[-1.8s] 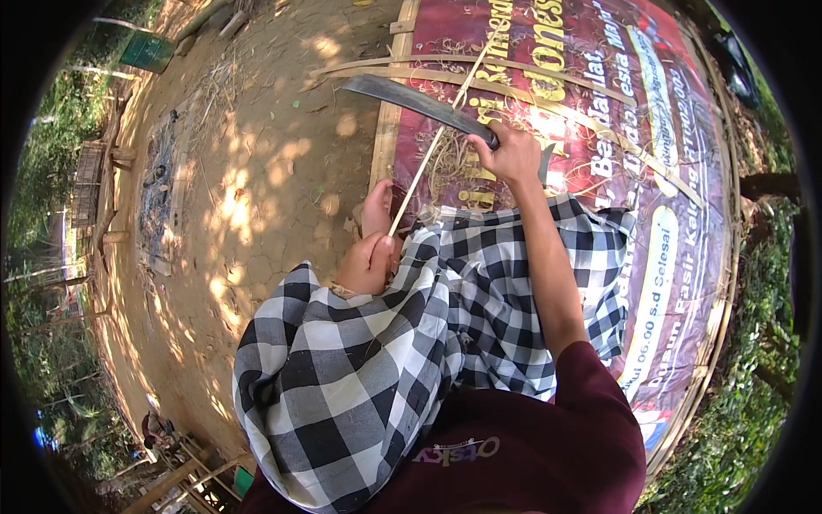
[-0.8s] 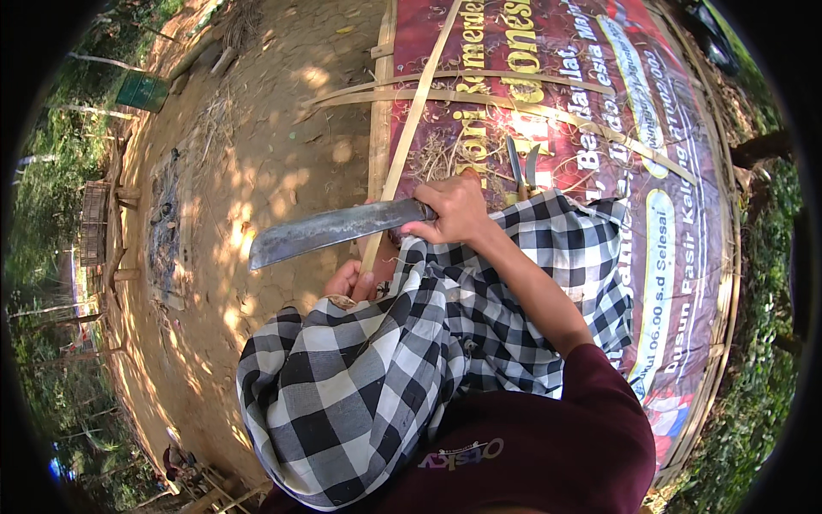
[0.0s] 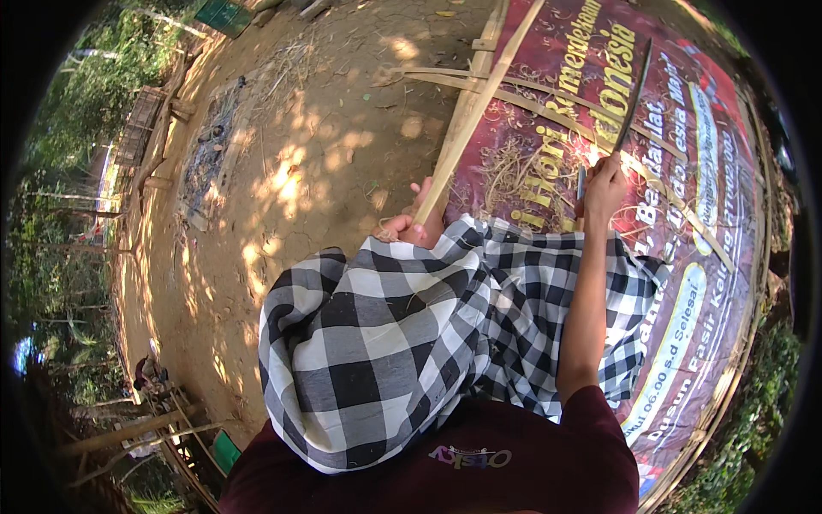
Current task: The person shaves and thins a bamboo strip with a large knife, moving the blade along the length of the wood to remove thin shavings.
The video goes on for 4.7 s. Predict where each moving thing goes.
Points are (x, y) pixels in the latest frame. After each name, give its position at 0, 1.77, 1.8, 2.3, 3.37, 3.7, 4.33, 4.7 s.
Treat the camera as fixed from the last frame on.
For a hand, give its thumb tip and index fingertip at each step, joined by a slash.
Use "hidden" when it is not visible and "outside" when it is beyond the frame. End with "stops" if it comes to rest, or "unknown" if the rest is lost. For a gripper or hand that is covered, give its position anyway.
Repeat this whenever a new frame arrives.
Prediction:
large steel machete knife: (627, 122) (510, 135) (520, 133) (490, 177) (482, 148) (451, 172) (456, 184) (637, 139)
long thin bamboo strip: (478, 113) (529, 116) (529, 115) (535, 117) (526, 143) (508, 143) (508, 125) (459, 116)
left hand: (421, 223)/(424, 232) (450, 192)/(459, 202) (450, 192)/(459, 202) (458, 189)/(467, 196) (475, 210)/(484, 204) (465, 212)/(469, 211) (466, 190)/(464, 210) (414, 200)/(425, 209)
right hand: (614, 152)/(593, 171) (528, 174)/(534, 182) (533, 171)/(537, 182) (503, 202)/(513, 198) (495, 191)/(511, 191) (479, 206)/(497, 198) (485, 201)/(515, 192) (625, 151)/(602, 171)

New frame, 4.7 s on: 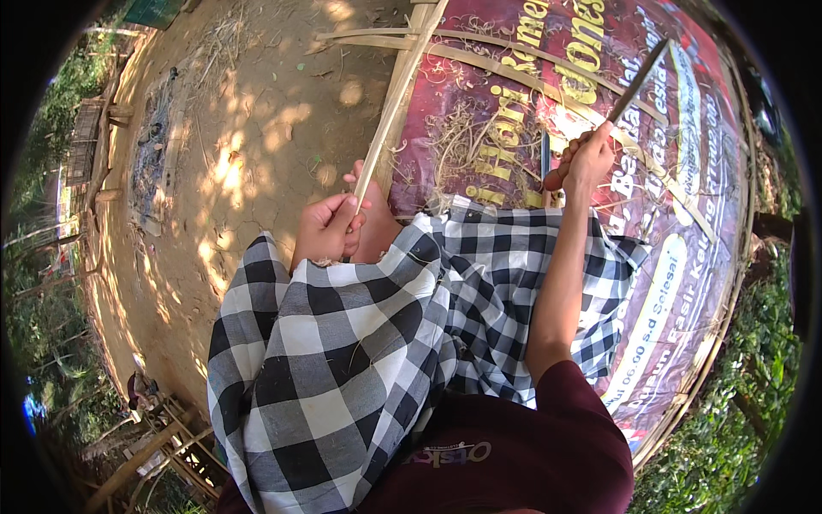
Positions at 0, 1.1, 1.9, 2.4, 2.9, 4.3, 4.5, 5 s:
large steel machete knife: (620, 107) (447, 105) (400, 170) (394, 188) (394, 193) (411, 180) (485, 93) (497, 83)
long thin bamboo strip: (398, 90) (461, 110) (459, 93) (485, 96) (486, 100) (504, 102) (502, 96) (509, 103)
left hand: (354, 199)/(367, 206) (395, 208)/(399, 233) (395, 198)/(402, 210) (398, 208)/(405, 216) (395, 208)/(404, 207) (393, 216)/(398, 226) (391, 214)/(396, 225) (397, 216)/(402, 219)
right hand: (606, 121)/(577, 141) (470, 145)/(500, 156) (432, 195)/(468, 179) (428, 208)/(462, 184) (426, 210)/(463, 186) (448, 194)/(490, 176) (509, 136)/(538, 146) (507, 133)/(534, 139)

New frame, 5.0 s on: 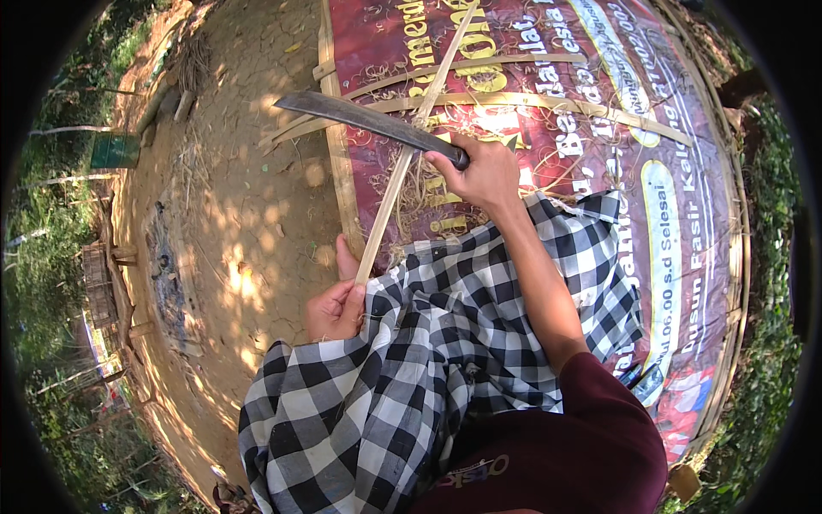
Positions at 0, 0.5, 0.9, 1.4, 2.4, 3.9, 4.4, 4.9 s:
large steel machete knife: (390, 128) (390, 143) (396, 168) (446, 81) (511, 87) (388, 162) (360, 231) (371, 228)
long thin bamboo strip: (412, 139) (403, 118) (438, 118) (429, 126) (306, 80) (186, 207) (352, 255) (378, 266)
left hand: (362, 281)/(370, 281) (360, 244)/(369, 253) (373, 252)/(378, 264) (359, 290)/(365, 300) (286, 241)/(296, 252) (198, 229)/(208, 218) (356, 239)/(362, 246) (376, 258)/(368, 239)
right hand: (418, 168)/(452, 157) (423, 163)/(461, 152) (430, 178)/(470, 155) (473, 121)/(509, 130) (511, 118)/(502, 139) (431, 223)/(451, 210) (394, 254)/(422, 233) (398, 254)/(419, 236)

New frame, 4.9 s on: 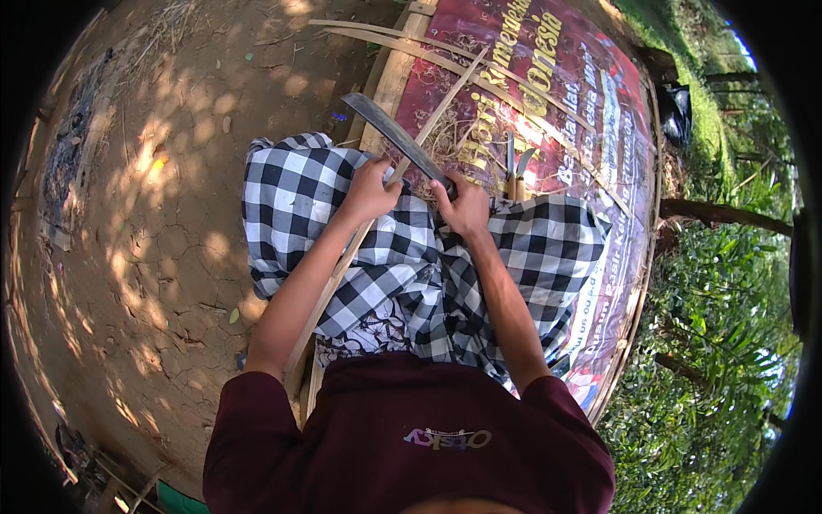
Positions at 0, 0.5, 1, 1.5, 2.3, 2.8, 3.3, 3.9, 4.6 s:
large steel machete knife: (410, 149) (396, 174) (364, 245) (386, 205) (413, 206) (420, 204) (410, 214) (425, 204) (421, 202)
long thin bamboo strip: (389, 188) (370, 222) (401, 213) (444, 211) (441, 220) (440, 227) (424, 208) (372, 105) (451, 141)
left hand: (395, 179)/(392, 158) (346, 292)/(334, 271) (372, 261)/(375, 264) (409, 275)/(410, 258) (414, 285)/(416, 260) (401, 296)/(407, 311) (379, 308)/(347, 277) (323, 178)/(292, 141) (379, 213)/(379, 195)
right hand: (431, 183)/(447, 179) (427, 208)/(447, 195) (399, 270)/(422, 251) (424, 253)/(445, 245) (444, 245)/(470, 238) (447, 247)/(466, 237) (443, 255)/(465, 245) (456, 255)/(474, 249) (450, 259)/(465, 254)

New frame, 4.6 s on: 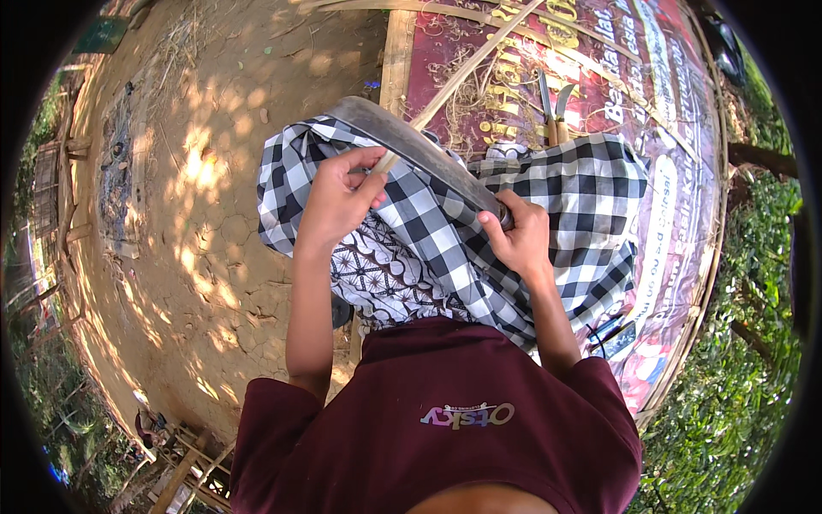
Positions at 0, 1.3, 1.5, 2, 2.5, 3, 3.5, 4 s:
large steel machete knife: (433, 158) (398, 213) (429, 163) (411, 174) (388, 176) (374, 207) (412, 159) (382, 184)
long thin bamboo strip: (450, 87) (455, 121) (470, 120) (410, 114) (420, 120) (431, 135) (416, 132) (413, 145)
left hand: (386, 177)/(387, 158) (416, 210)/(431, 227) (432, 230)/(447, 219) (362, 214)/(353, 184) (362, 208)/(361, 212) (371, 211)/(382, 237) (357, 212)/(362, 237) (359, 211)/(365, 236)
right hand: (471, 215)/(494, 208) (443, 248)/(469, 227) (465, 217)/(487, 208) (456, 230)/(478, 219) (432, 231)/(455, 222) (420, 247)/(438, 232) (448, 225)/(455, 231) (428, 243)/(445, 235)

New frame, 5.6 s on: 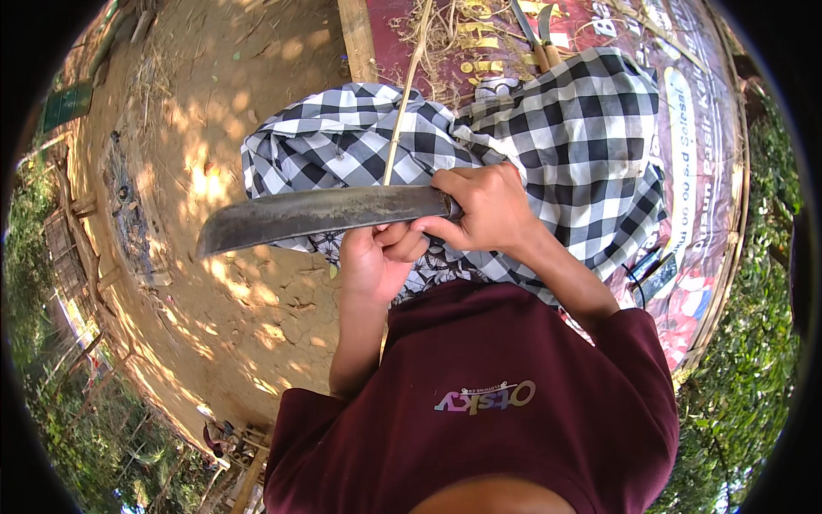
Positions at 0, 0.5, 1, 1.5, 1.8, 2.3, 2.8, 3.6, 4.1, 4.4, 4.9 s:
large steel machete knife: (357, 208) (370, 161) (379, 139) (377, 167) (371, 182) (369, 166) (371, 174) (376, 173) (380, 184) (375, 210) (381, 183)
long thin bamboo strip: (406, 94) (405, 80) (408, 76) (413, 79) (412, 85) (417, 89) (422, 112) (424, 118) (428, 123) (427, 123) (425, 113)
left hand: (370, 193)/(377, 225) (360, 198)/(360, 243) (368, 188)/(403, 199) (382, 180)/(392, 201) (378, 179)/(392, 215) (381, 185)/(398, 223) (394, 198)/(411, 233) (401, 212)/(413, 243) (406, 225)/(416, 251) (405, 226)/(417, 245) (408, 216)/(410, 231)
right hand: (411, 225)/(448, 189) (421, 200)/(457, 171) (435, 181)/(464, 160) (431, 197)/(464, 175) (429, 202)/(463, 179) (425, 197)/(466, 172) (423, 205)/(466, 173) (431, 202)/(472, 176) (436, 187)/(478, 155) (430, 212)/(470, 176) (435, 214)/(474, 181)

